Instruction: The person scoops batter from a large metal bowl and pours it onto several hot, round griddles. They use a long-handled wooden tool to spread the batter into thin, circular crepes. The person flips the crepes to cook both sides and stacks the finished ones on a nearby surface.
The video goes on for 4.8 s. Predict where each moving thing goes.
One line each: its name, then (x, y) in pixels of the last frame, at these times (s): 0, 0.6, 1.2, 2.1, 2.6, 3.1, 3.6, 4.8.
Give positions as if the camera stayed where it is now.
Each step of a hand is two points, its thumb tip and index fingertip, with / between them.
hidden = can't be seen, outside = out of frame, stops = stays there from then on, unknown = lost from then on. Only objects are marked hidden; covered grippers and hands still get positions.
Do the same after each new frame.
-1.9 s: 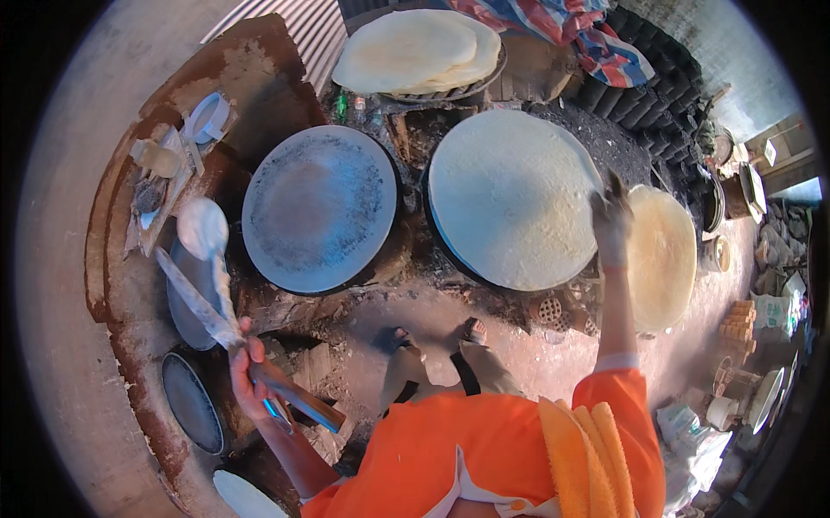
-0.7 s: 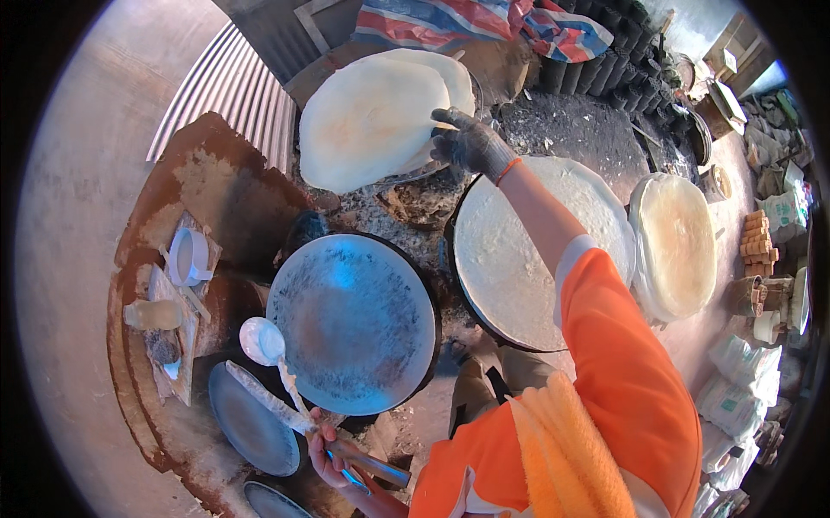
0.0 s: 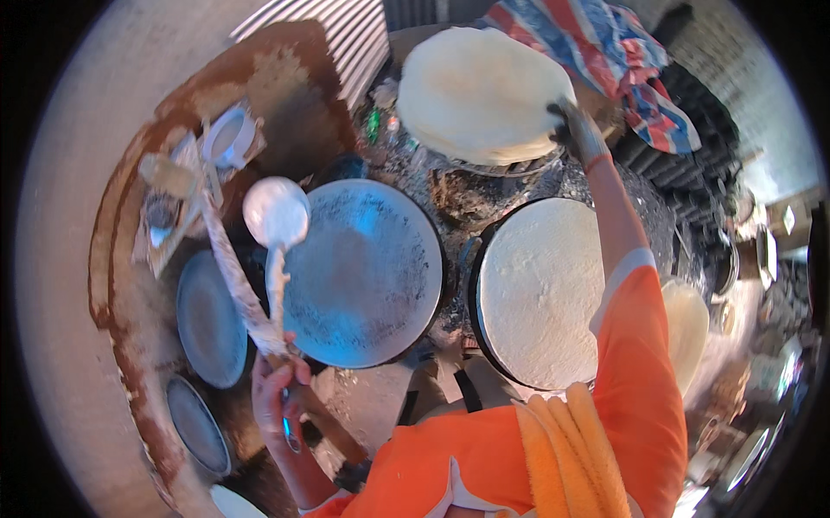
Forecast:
metal ladle: (276, 278) (241, 437) (274, 501) outside outside outside hidden outside
long flat wooden-handled batter spreader: (270, 339) (268, 468) outside outside outside outside hidden outside
large thin cooked crepe: (482, 95) (467, 106) stops
left hand: (285, 368)/(286, 335) (265, 471)/(261, 450) outside/(296, 509) outside outside outside unknown
right hand: (561, 98)/(552, 102) (436, 325)/(435, 329) (366, 337)/(371, 334) outside outside outside outside outside

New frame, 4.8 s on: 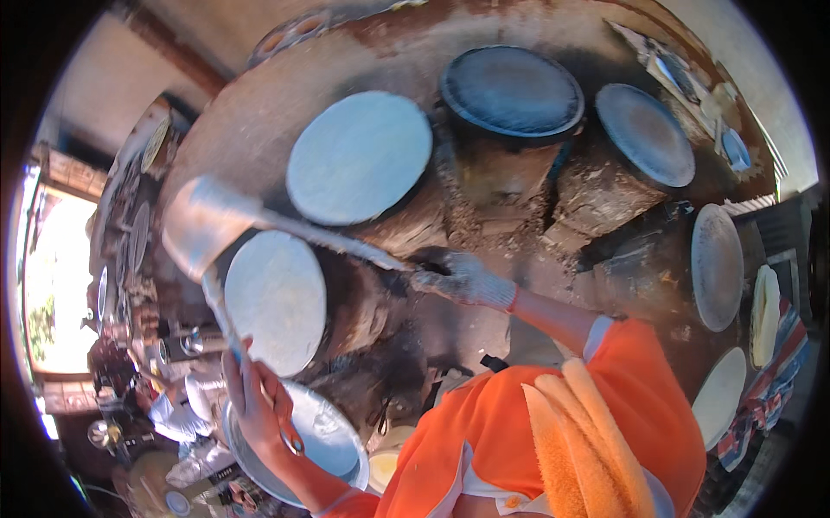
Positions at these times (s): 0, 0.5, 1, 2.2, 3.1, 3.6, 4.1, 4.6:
metal ladle: (218, 304) (521, 78) (531, 80) (468, 80) (422, 116) (460, 168) (376, 102) (481, 144)
long flat wooden-handled batter spreader: (363, 250) (563, 124) (573, 140) (531, 93) (506, 109) (523, 128) (487, 146) (519, 160)
left hand: (246, 364)/(247, 341) (516, 94)/(512, 91) (511, 100)/(518, 83) (466, 115)/(457, 97) (427, 159)/(417, 138) (472, 219)/(457, 195) (394, 151)/(388, 133) (501, 226)/(486, 186)
right hand: (420, 285)/(409, 262) (566, 156)/(569, 146) (570, 172)/(577, 162) (540, 117)/(541, 107) (529, 131)/(524, 126) (568, 157)/(556, 149) (482, 172)/(477, 176) (517, 190)/(512, 190)

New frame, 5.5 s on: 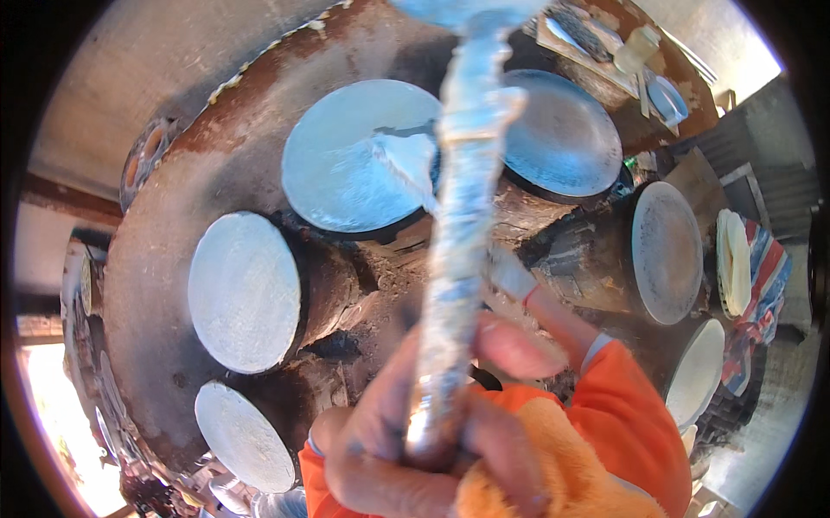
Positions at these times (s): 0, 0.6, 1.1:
metal ladle: (467, 181) (322, 196) (327, 178)
long flat wooden-handled batter spreader: (423, 197) (422, 172) (415, 185)
left hand: (473, 485)/(567, 326) (319, 243)/(336, 224) (326, 196)/(333, 192)
right hand: (464, 247)/(465, 259) (442, 200)/(437, 184) (430, 229)/(428, 224)

